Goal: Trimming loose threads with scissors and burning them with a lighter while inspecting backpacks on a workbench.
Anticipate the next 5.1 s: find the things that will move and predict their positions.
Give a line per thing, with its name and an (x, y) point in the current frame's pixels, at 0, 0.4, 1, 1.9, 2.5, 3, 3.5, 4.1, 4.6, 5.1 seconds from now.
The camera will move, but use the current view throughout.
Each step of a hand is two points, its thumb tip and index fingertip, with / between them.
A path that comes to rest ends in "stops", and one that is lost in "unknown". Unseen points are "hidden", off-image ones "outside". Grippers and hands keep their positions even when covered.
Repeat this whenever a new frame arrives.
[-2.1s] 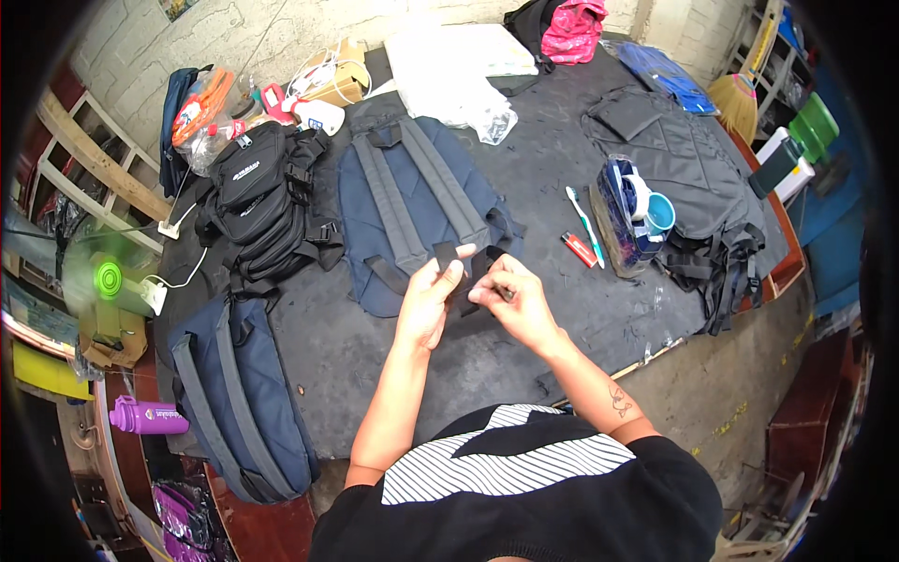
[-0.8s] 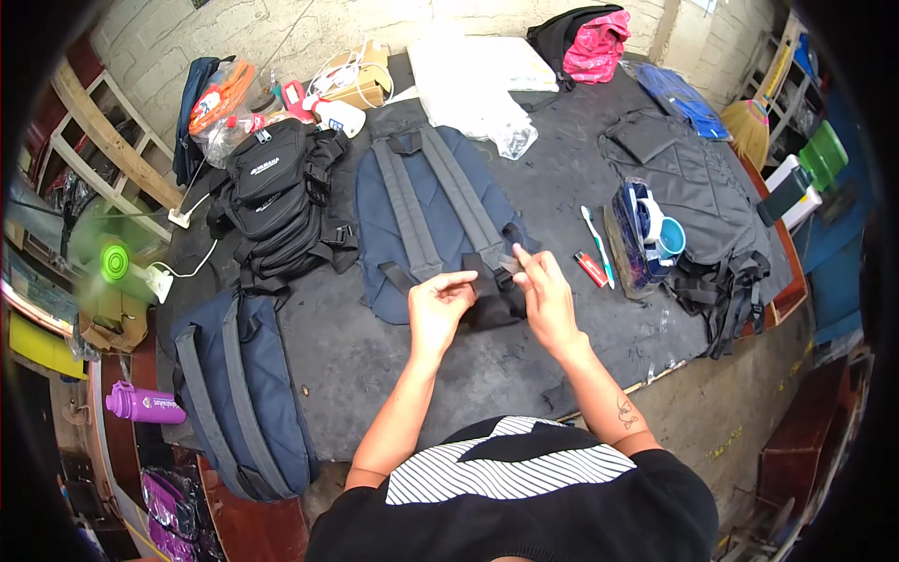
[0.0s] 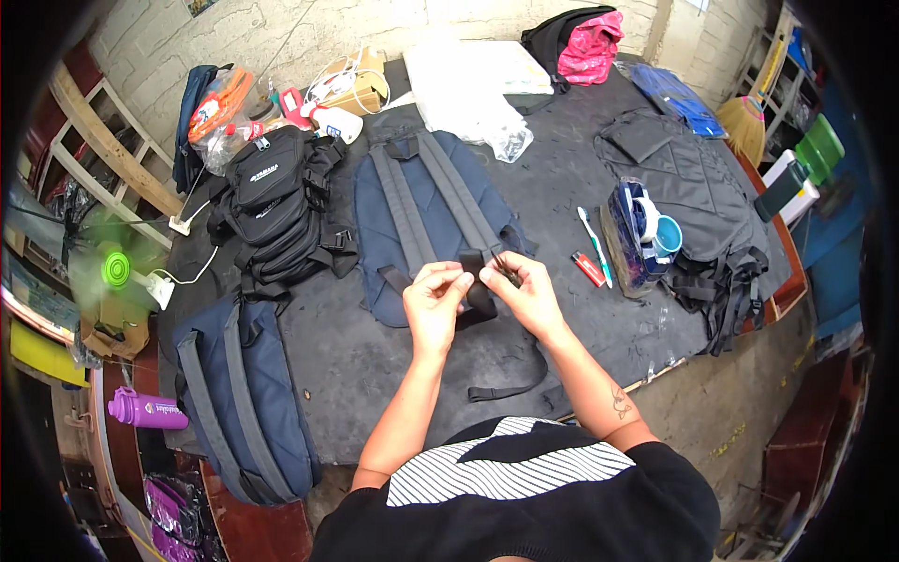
navy backpack with gray straps: (431, 221) (431, 222) (430, 221) (433, 225) (435, 215) (424, 214) (448, 83) (444, 153) stops
teal thread snips: (504, 268) (500, 260) (472, 287) (520, 252) (546, 233) (513, 221) (559, 147) (527, 224) (526, 242) (509, 283)
left hand: (467, 278)/(465, 270) (469, 287)/(467, 285) (439, 270)/(446, 279) (425, 348)/(417, 364) (384, 307)/(403, 311) (394, 284)/(375, 286) (429, 187)/(408, 173) (434, 252)/(421, 246) (455, 294)/(462, 282) (456, 234)/(474, 240)
right hand: (482, 269)/(486, 276) (479, 265)/(486, 279) (478, 295)/(490, 283) (530, 289)/(543, 282) (521, 239)/(517, 233) (487, 234)/(495, 227) (532, 144)/(540, 143) (517, 231)/(521, 225) (503, 264)/(504, 227) (542, 268)/(554, 264)

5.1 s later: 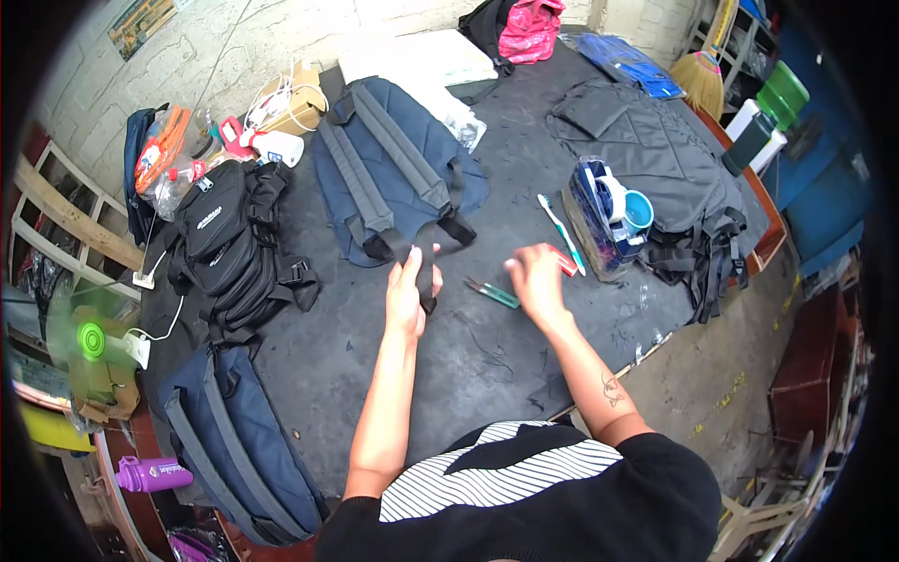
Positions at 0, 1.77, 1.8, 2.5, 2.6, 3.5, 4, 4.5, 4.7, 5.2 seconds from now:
red lighter: (566, 264) (449, 217) (448, 213) (441, 212) (442, 213) (438, 217) (445, 207) hidden hidden hidden
left hand: (413, 249)/(434, 251) (428, 188)/(426, 194) (427, 187)/(425, 192) (420, 190)/(418, 195) (421, 191)/(419, 197) (424, 197)/(419, 202) (426, 196)/(423, 202) (417, 192)/(417, 201) (419, 196)/(414, 206) (416, 201)/(410, 211)
right hand: (511, 266)/(522, 259) (433, 220)/(447, 209) (433, 217)/(446, 207) (434, 217)/(441, 203) (435, 218)/(442, 205) (434, 221)/(441, 207) (434, 212)/(443, 210) (428, 213)/(443, 206) (426, 216)/(439, 212) (428, 222)/(438, 211)

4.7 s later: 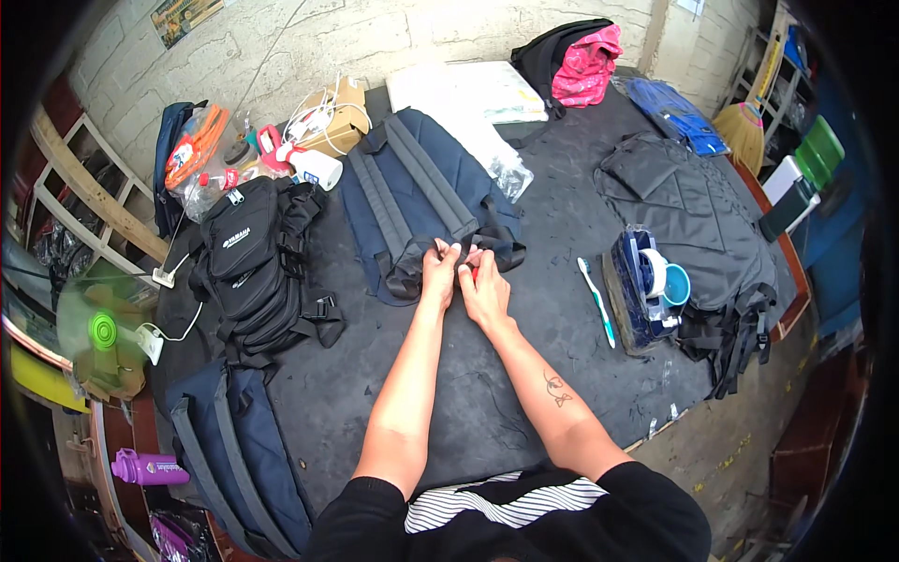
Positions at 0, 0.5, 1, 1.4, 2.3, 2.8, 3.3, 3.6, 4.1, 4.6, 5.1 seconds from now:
red lighter: hidden hidden (490, 262) (485, 267) (474, 280) (472, 273) (469, 266) (467, 274) (465, 288) (478, 267) (470, 284)
left hand: (456, 243)/(450, 253) (453, 247)/(446, 258) (461, 254)/(455, 257) (452, 249)/(458, 253) (448, 249)/(462, 249) (436, 249)/(446, 240) (436, 243)/(461, 243) (432, 243)/(454, 243) (441, 249)/(458, 251) (440, 254)/(457, 265) (446, 261)/(441, 268)
right hand: (461, 267)/(475, 262) (462, 272)/(474, 262) (475, 256)/(482, 264) (481, 253)/(483, 261) (463, 278)/(474, 268) (488, 267)/(494, 263) (448, 270)/(455, 276) (459, 274)/(465, 270) (453, 284)/(465, 273) (457, 269)/(465, 273) (459, 279)/(471, 272)

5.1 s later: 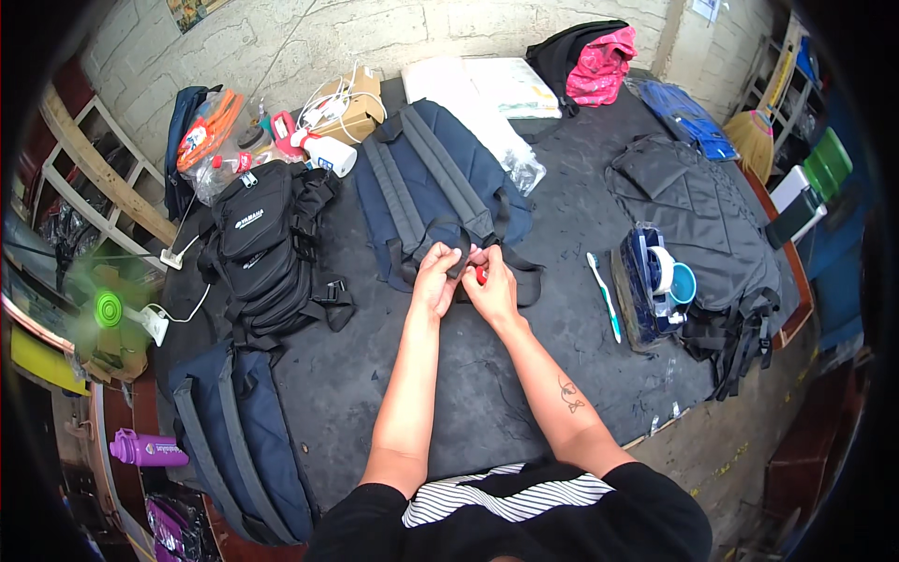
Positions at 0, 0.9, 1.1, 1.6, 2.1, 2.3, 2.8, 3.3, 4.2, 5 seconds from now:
navy backpack with gray straps: (435, 191) (432, 192) (437, 191) (434, 193) (441, 188) (431, 198) (422, 226) (418, 223) (421, 226) (428, 228)
red lighter: (480, 274) (485, 275) (531, 293) (527, 292) (522, 268) (520, 259) (494, 260) (480, 254) (491, 237) (451, 259)
left hand: (457, 250)/(453, 257) (459, 258)/(456, 255) (469, 319)/(457, 324) (484, 217)/(441, 206) (479, 197)/(479, 206) (466, 213)/(473, 218) (456, 233)/(462, 221) (456, 234)/(464, 225) (415, 261)/(370, 253) (402, 246)/(404, 248)
right hand: (469, 269)/(481, 262) (470, 270)/(486, 265) (516, 284)/(534, 280) (512, 282)/(525, 280) (520, 232)/(524, 223) (505, 240)/(495, 234) (478, 258)/(491, 241) (472, 251)/(479, 239) (472, 230)/(489, 224) (437, 267)/(451, 251)

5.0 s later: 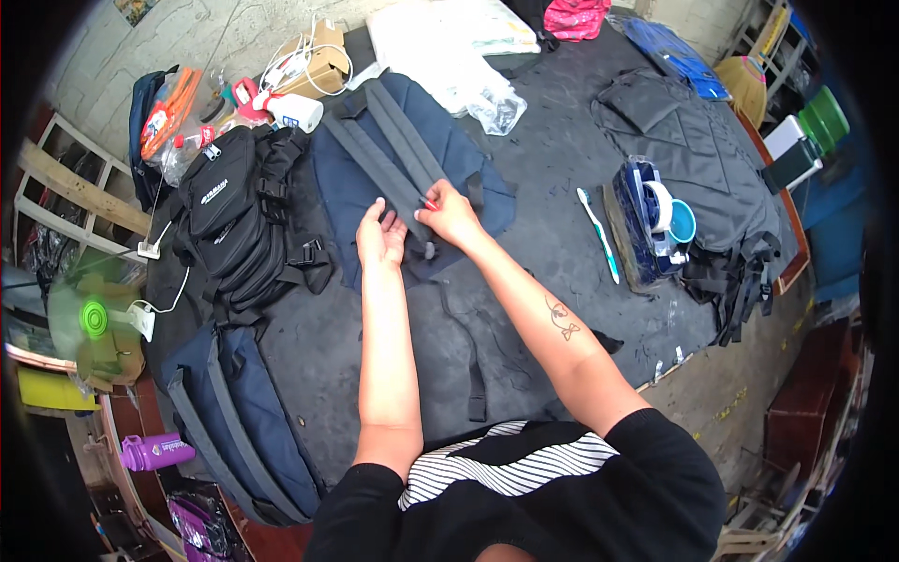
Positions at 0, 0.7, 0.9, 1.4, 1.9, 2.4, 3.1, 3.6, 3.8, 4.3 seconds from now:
red lighter: (430, 205) (436, 211) (433, 209) (430, 210) (429, 213) (427, 237) (416, 223) stops
left hand: (377, 197)/(380, 200) (394, 184)/(380, 173) (394, 188)/(383, 171) (393, 190)/(384, 173) (390, 188)/(386, 176) (367, 190)/(408, 184) (363, 194)/(402, 190) (349, 188)/(388, 202) stops
right hand: (416, 215)/(429, 197) (421, 208)/(428, 196) (426, 210)/(426, 196) (419, 209)/(425, 196) (416, 210)/(425, 197) (407, 236)/(424, 219) (403, 221)/(418, 209) stops

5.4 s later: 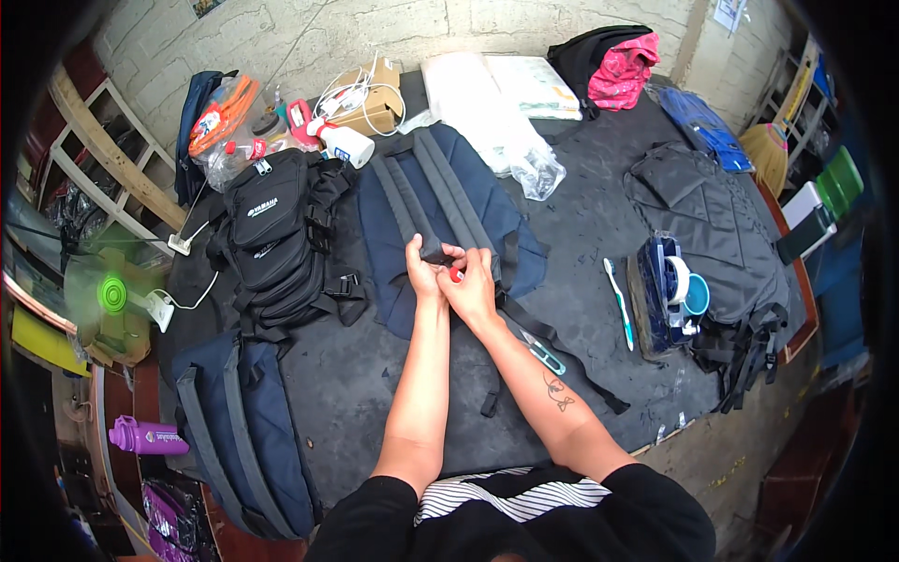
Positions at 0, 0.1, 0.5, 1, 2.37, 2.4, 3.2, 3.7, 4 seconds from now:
red lighter: (457, 275) (458, 276) (456, 271) (455, 275) (482, 282) (482, 282) (464, 285) (458, 297) (459, 303)
left hand: (414, 234)/(442, 250) (415, 233)/(443, 250) (412, 234)/(443, 248) (412, 236)/(441, 250) (435, 243)/(443, 236) (433, 241)/(444, 234) (414, 232)/(449, 236) (422, 238)/(454, 236) (422, 240)/(455, 237)
right hand: (444, 272)/(461, 264) (444, 272)/(462, 265) (444, 272)/(462, 261) (443, 276)/(461, 265) (479, 249)/(472, 256) (480, 250)/(473, 257) (445, 286)/(460, 274) (447, 298)/(461, 285) (447, 304)/(461, 288)

